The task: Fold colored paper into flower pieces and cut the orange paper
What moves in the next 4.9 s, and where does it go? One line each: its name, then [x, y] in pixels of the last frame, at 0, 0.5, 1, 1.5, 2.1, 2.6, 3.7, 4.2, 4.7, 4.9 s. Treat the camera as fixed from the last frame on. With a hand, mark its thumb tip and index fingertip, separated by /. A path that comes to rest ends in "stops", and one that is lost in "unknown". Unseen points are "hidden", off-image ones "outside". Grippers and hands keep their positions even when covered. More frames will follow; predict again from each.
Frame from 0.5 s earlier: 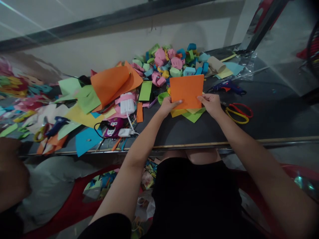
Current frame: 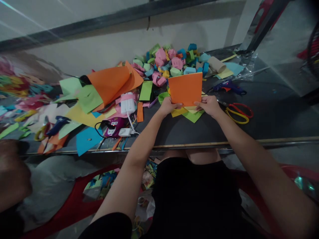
orange paper sheet: [185, 90] [185, 93] [187, 98] [192, 92] [196, 89] [196, 88] [191, 90] [185, 85] [176, 92] [175, 85]
pale yellow paper square: hidden hidden hidden hidden hidden hidden hidden hidden [183, 96] [179, 78]
right hand: [191, 102]/[193, 103] [194, 104]/[195, 104] [194, 99]/[195, 101] [202, 94]/[201, 98] [206, 94]/[206, 94] [213, 90]/[213, 104] [206, 96]/[204, 98] [197, 100]/[199, 102] [188, 111]/[188, 104] [189, 97]/[195, 100]

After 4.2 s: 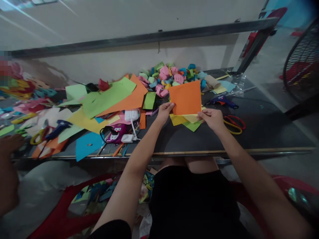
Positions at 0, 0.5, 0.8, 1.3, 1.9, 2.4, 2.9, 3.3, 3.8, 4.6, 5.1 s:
orange paper sheet: [186, 98] [178, 104] [178, 98] [170, 91] [184, 104] [189, 102] [190, 107] [192, 107] [195, 109] [197, 117] [195, 110]
pale yellow paper square: hidden [185, 109] [183, 95] [204, 83] [210, 88] stops
left hand: [176, 102]/[175, 105] [176, 103]/[175, 109] [174, 102]/[172, 108] [165, 97]/[165, 103] [173, 102]/[173, 106] [180, 100]/[179, 98] [180, 103]/[177, 104] [179, 100]/[178, 101] [183, 100]/[181, 99] [187, 90]/[189, 91] [194, 96]/[195, 94]
right hand: [197, 112]/[198, 113] [189, 121]/[189, 114] [190, 109]/[195, 111] [214, 91]/[211, 96] [220, 92]/[221, 95] [196, 94]/[197, 80] [197, 102]/[198, 103] [200, 103]/[200, 108] [205, 96]/[202, 95] [194, 98]/[195, 101] [197, 95]/[197, 96]

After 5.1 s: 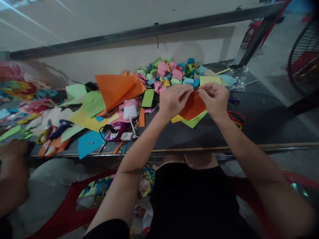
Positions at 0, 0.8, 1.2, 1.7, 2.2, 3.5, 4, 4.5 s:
orange paper sheet: [193, 107] [196, 104] [195, 106] [181, 99] [186, 105] [187, 98] [186, 102] [188, 103]
left hand: [191, 92]/[192, 90] [193, 101]/[194, 98] [188, 103]/[191, 99] [170, 85]/[171, 86] [177, 102]/[173, 107] [198, 113]/[199, 99] [183, 104]/[188, 98] [186, 108]/[187, 107]
right hand: [195, 91]/[195, 92] [202, 97]/[202, 99] [204, 99]/[204, 101] [219, 89]/[218, 91] [193, 98]/[195, 99] [196, 103]/[195, 106] [193, 101]/[190, 98] [191, 109]/[192, 103]

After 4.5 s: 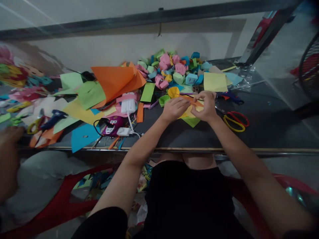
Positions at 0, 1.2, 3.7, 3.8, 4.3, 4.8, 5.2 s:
orange paper sheet: [190, 100] [194, 103] [196, 87] [189, 94] [188, 96] stops
left hand: [187, 106]/[189, 104] [189, 105]/[190, 103] [173, 94]/[171, 80] [186, 104]/[182, 90] [185, 103]/[187, 100] stops
right hand: [193, 106]/[194, 100] [198, 105]/[199, 94] [203, 94]/[205, 96] [197, 97]/[199, 100] [198, 106]/[198, 101] [198, 106]/[199, 103] [204, 103]/[206, 99]

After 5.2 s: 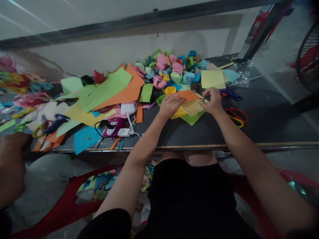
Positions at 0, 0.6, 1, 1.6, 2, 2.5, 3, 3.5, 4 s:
orange paper sheet: [186, 97] [187, 95] [187, 97] [193, 85] [193, 85] [192, 86] [191, 86] [189, 92] [188, 101]
left hand: [183, 102]/[185, 100] [182, 101]/[185, 98] [184, 102]/[185, 96] [176, 95]/[176, 87] [177, 97]/[176, 84] [181, 100]/[180, 87] [172, 96]/[177, 88] [184, 101]/[180, 98] [181, 106]/[186, 99]
right hand: [202, 101]/[203, 96] [195, 100]/[196, 88] [193, 100]/[190, 98] [206, 89]/[203, 87] [205, 88]/[201, 89] [200, 90]/[194, 100] [196, 92]/[193, 104] [196, 91]/[196, 102] [187, 107]/[189, 95]

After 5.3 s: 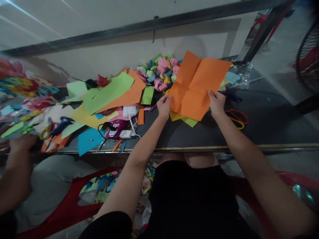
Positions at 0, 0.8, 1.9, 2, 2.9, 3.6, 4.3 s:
orange paper sheet: [197, 86] [192, 91] [185, 101] [184, 106] [186, 106] [187, 98] [185, 97]
left hand: [170, 94]/[170, 95] [185, 102]/[182, 103] [181, 106]/[185, 101] [182, 109]/[184, 109] [187, 109]/[187, 111] [181, 100]/[184, 101] [187, 103]/[187, 105]
right hand: [207, 88]/[207, 95] [209, 87]/[203, 88] [191, 105]/[190, 108] [190, 109]/[189, 112] [199, 109]/[199, 110] [213, 101]/[216, 102] [203, 104]/[204, 103]

